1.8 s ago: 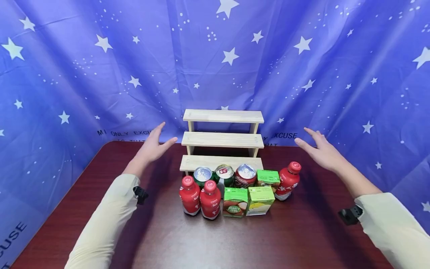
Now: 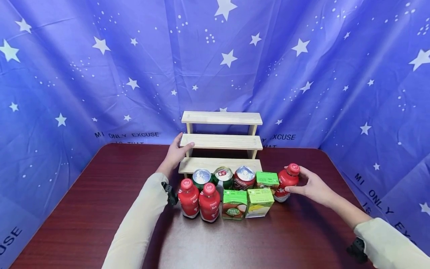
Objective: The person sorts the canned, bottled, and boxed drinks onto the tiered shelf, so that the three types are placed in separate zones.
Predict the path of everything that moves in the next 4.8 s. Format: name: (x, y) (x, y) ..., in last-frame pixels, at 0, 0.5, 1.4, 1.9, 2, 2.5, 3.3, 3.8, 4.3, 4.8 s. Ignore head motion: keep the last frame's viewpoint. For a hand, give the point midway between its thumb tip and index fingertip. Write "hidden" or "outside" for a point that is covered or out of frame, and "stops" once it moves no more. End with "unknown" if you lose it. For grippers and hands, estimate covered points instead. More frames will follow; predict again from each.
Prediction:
red drink bottle: (286, 183) (289, 181) (295, 147) (278, 133) (273, 130) (250, 118) (222, 102) (211, 99) stops
right hand: (289, 179) (293, 176) (303, 142) (284, 126) (279, 123) (254, 111) (225, 94) (213, 91) stops

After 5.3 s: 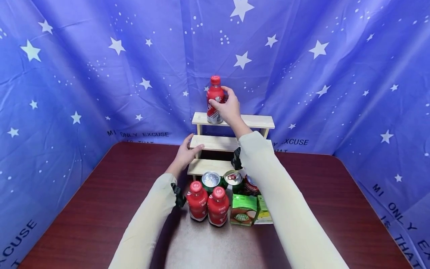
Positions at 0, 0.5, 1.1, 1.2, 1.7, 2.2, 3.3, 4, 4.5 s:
right hand: (219, 92) (219, 92) (227, 101) (229, 103) (241, 114) (247, 131) (252, 156) (241, 172) (229, 192)

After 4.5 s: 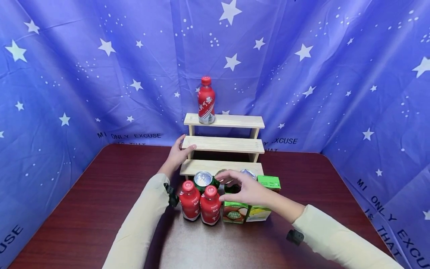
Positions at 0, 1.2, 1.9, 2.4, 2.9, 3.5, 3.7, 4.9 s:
red drink bottle: (210, 205) (210, 206) (212, 202) (214, 194) (225, 174) (239, 149) (240, 139) (238, 105)
right hand: (220, 190) (211, 204) (213, 199) (216, 188) (230, 168) (246, 141) (247, 130) (242, 94)

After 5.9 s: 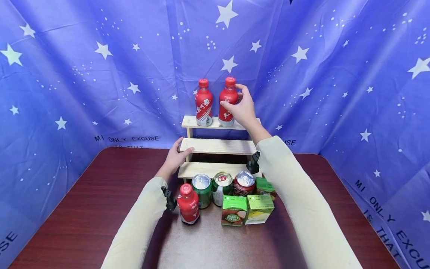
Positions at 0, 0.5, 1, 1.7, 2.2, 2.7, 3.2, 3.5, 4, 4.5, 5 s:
right hand: (231, 92) (228, 95) (227, 94) (227, 94) (230, 97) (237, 105) (230, 121) (221, 135) (205, 169) (194, 194) (191, 199)

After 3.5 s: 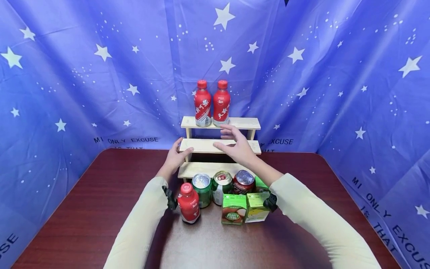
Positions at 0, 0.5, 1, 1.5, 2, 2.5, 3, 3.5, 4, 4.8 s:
red drink bottle: (188, 203) (188, 203) (188, 203) (187, 203) (187, 203) (186, 206) (188, 207) (191, 208) (199, 201) (237, 153)
right hand: (220, 135) (205, 168) (195, 192) (191, 197) (188, 201) (186, 203) (187, 206) (192, 203) (200, 197) (242, 146)

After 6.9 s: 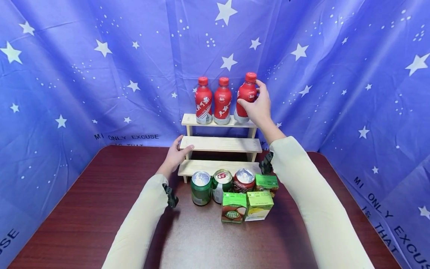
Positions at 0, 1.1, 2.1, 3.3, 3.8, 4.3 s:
right hand: (250, 88) (246, 93) (245, 91) (253, 120) (257, 146) (270, 173)

